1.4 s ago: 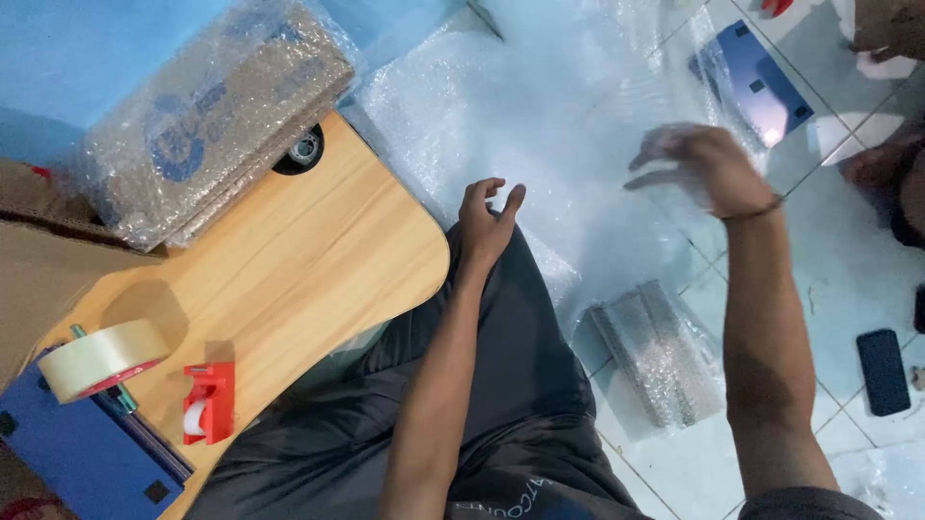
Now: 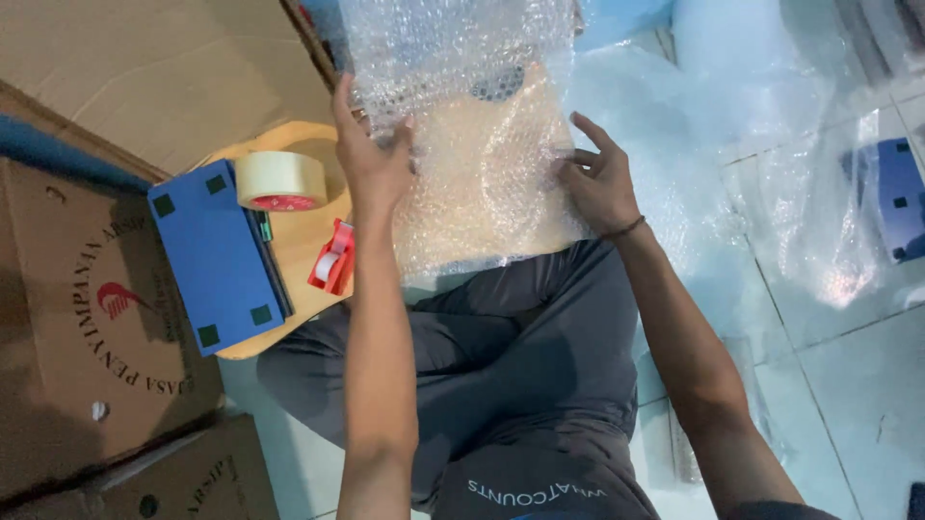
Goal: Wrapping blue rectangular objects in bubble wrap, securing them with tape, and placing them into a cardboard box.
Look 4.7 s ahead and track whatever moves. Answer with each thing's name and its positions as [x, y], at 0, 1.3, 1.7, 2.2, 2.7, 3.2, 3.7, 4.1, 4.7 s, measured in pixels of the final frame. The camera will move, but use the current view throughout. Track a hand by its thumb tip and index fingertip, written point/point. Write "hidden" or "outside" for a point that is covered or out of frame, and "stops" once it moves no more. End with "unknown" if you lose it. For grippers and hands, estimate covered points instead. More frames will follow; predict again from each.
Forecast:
blue rectangular board with four dark pads: [214, 260] [214, 260] [214, 260] [212, 256] [214, 260] [216, 263] [212, 266] [163, 299] [383, 234]
left hand: [409, 129]/[352, 77] [466, 202]/[437, 157] [239, 278]/[179, 277] [265, 286]/[185, 293] [281, 290]/[191, 298] [276, 299]/[192, 304] [261, 307]/[183, 315] [215, 378]/[119, 371] [346, 349]/[277, 265]
right hand: [561, 175]/[575, 118] [506, 208]/[518, 147] [402, 254]/[393, 222] [212, 306]/[215, 288] [178, 233]/[155, 197] [178, 225]/[170, 191] [158, 219]/[165, 187] [114, 220]/[106, 197] [491, 169]/[463, 160]

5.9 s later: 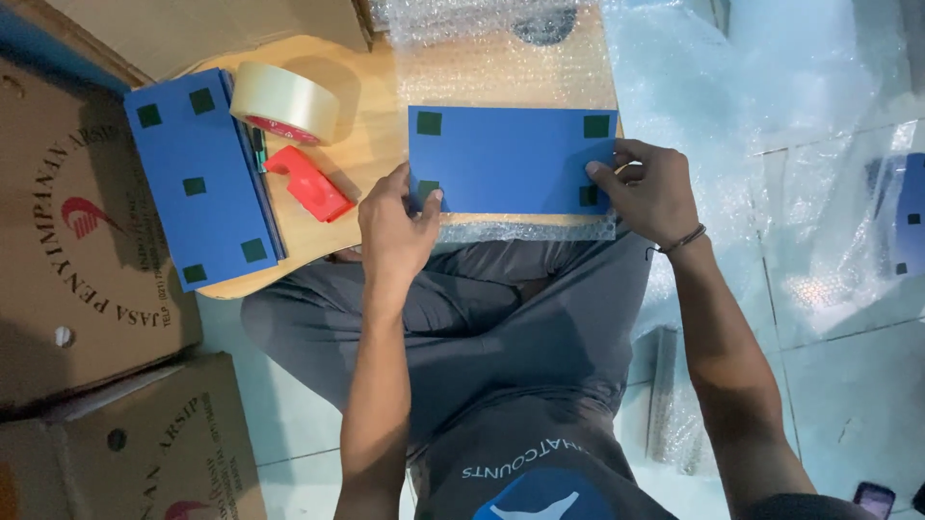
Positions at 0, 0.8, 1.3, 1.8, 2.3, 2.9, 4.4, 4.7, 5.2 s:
blue rectangular board with four dark pads: [512, 160] [505, 166] [506, 170] [509, 171] stops
left hand: [437, 194]/[411, 165] [435, 204]/[408, 186] [437, 206]/[410, 184] [475, 246]/[462, 208] [481, 227]/[478, 224] [470, 202]/[470, 208] [507, 195]/[497, 187] [504, 192]/[488, 188] [488, 228]/[480, 219]
right hand: [596, 168]/[609, 150] [594, 169]/[606, 147] [591, 172]/[607, 155] [534, 264]/[536, 200] [532, 229]/[535, 218] [547, 207]/[548, 196] [520, 225]/[522, 213] [527, 227]/[535, 216] [538, 236]/[546, 212]

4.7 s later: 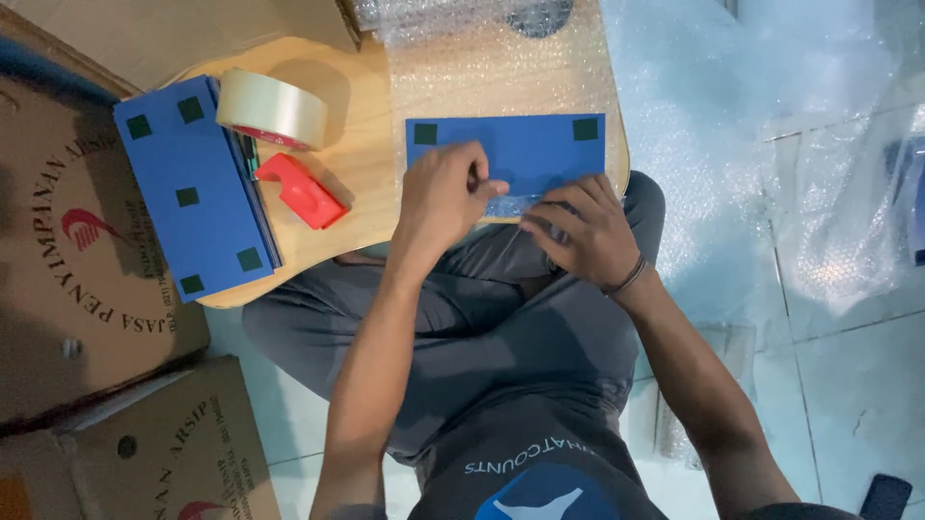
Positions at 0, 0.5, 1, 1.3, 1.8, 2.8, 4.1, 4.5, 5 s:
blue rectangular board with four dark pads: [506, 165] [508, 170] [502, 175] [502, 174] [486, 166] stops
red tape dispenser: [301, 191] [301, 191] [301, 191] [301, 191] [301, 191] [340, 230] [364, 237] [370, 242] [381, 265]
left hand: [498, 188]/[481, 184] [482, 225]/[475, 216] [472, 220]/[474, 213] [482, 246]/[477, 204] [335, 251]/[299, 178] [315, 230]/[323, 213] [322, 267]/[315, 203] [322, 246]/[323, 198] [336, 246]/[353, 214]
right hand: [523, 222]/[531, 211] [535, 232]/[543, 206] [542, 230]/[545, 209] [540, 247]/[544, 215] [485, 272]/[480, 261] [357, 239]/[350, 213] [391, 209]/[389, 224] [402, 230]/[390, 228] [358, 236]/[346, 220]

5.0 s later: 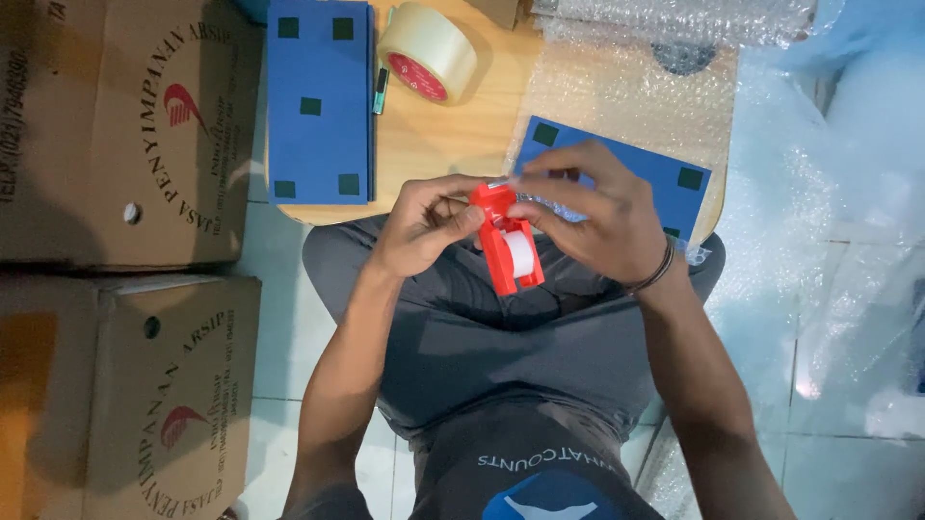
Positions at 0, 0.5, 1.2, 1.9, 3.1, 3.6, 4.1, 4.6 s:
red tape dispenser: [507, 240] [516, 256] [538, 291] [549, 304] [584, 275] [577, 269] [572, 286] [572, 288]
left hand: [473, 208]/[495, 184] [488, 213]/[510, 225] [521, 261]/[545, 242] [535, 287]/[549, 270] [552, 295]/[544, 239] [568, 302]/[556, 253] [545, 320]/[542, 267] [544, 319]/[547, 267]
right hand: [515, 205]/[517, 185] [526, 195]/[502, 208] [551, 243]/[546, 250] [602, 307]/[590, 296] [627, 258]/[649, 232] [630, 270]/[661, 241] [644, 272]/[694, 247] [655, 279]/[710, 257]

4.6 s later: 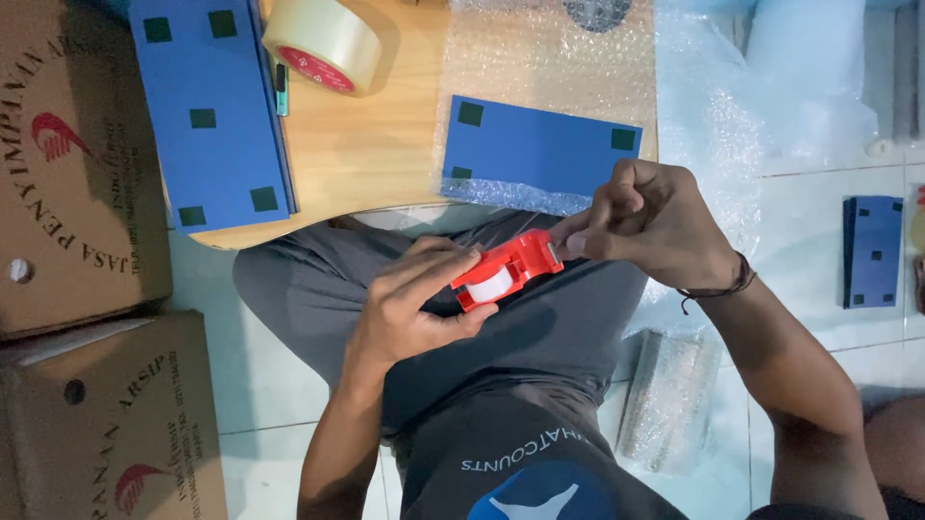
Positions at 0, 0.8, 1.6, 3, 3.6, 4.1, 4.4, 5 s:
red tape dispenser: [506, 270] [499, 273] [490, 281] [367, 155] [371, 124] stops
left hand: [486, 306]/[477, 253] [485, 305]/[473, 255] [478, 306]/[467, 257] [375, 175]/[345, 143] [404, 155]/[339, 112] [569, 211]/[568, 215] [572, 199]/[572, 196] [579, 174]/[569, 194]
right hand: [586, 247]/[634, 218] [555, 251]/[608, 233] [543, 260]/[594, 253] [610, 254]/[620, 238] [588, 260]/[610, 259] [572, 233]/[585, 257] [567, 217]/[579, 246] [573, 208]/[556, 231]

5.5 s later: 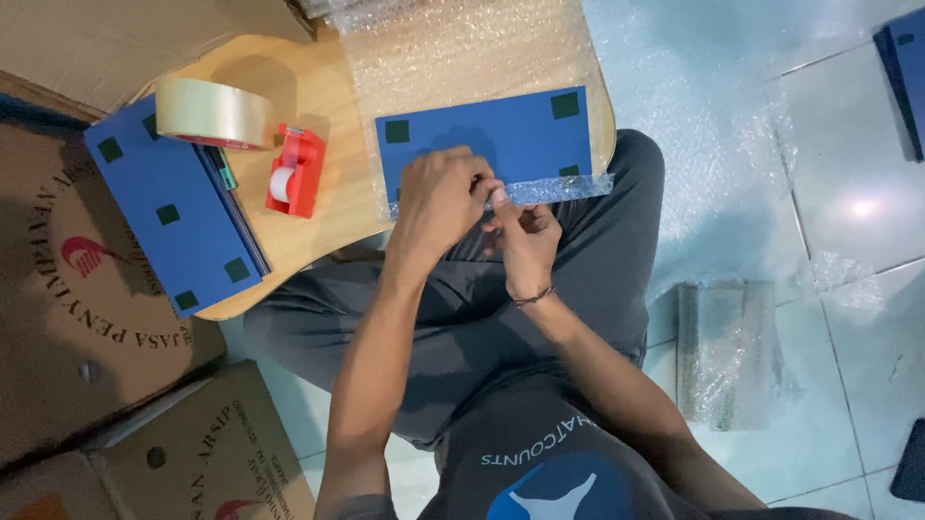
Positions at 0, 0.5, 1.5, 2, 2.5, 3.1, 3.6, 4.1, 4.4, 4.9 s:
clear bubble wrap sheet: [471, 72] [474, 73] [472, 67] [482, 96] [473, 88] [469, 82] [478, 114] [481, 119] [485, 120] [490, 126]
blue rectangular board with four dark pads: [484, 150] [486, 150] [484, 151] [494, 188] [489, 180] [499, 153] [495, 177] [490, 181] stops
left hand: [493, 179]/[488, 189] [497, 176]/[491, 175] [474, 208]/[481, 172] [459, 234]/[476, 224] [460, 203]/[467, 192] [426, 132]/[445, 116] [447, 151]/[447, 139] [433, 151]/[420, 121] [412, 120]/[340, 52] [401, 115]/[383, 87]
right hand: [502, 189]/[506, 214] [505, 193]/[499, 213] [514, 214]/[526, 193] [539, 228]/[527, 220] [560, 184]/[536, 184] [552, 110]/[534, 88] [516, 139]/[522, 114] [526, 124]/[509, 37] [524, 111]/outside [535, 82]/[538, 56]

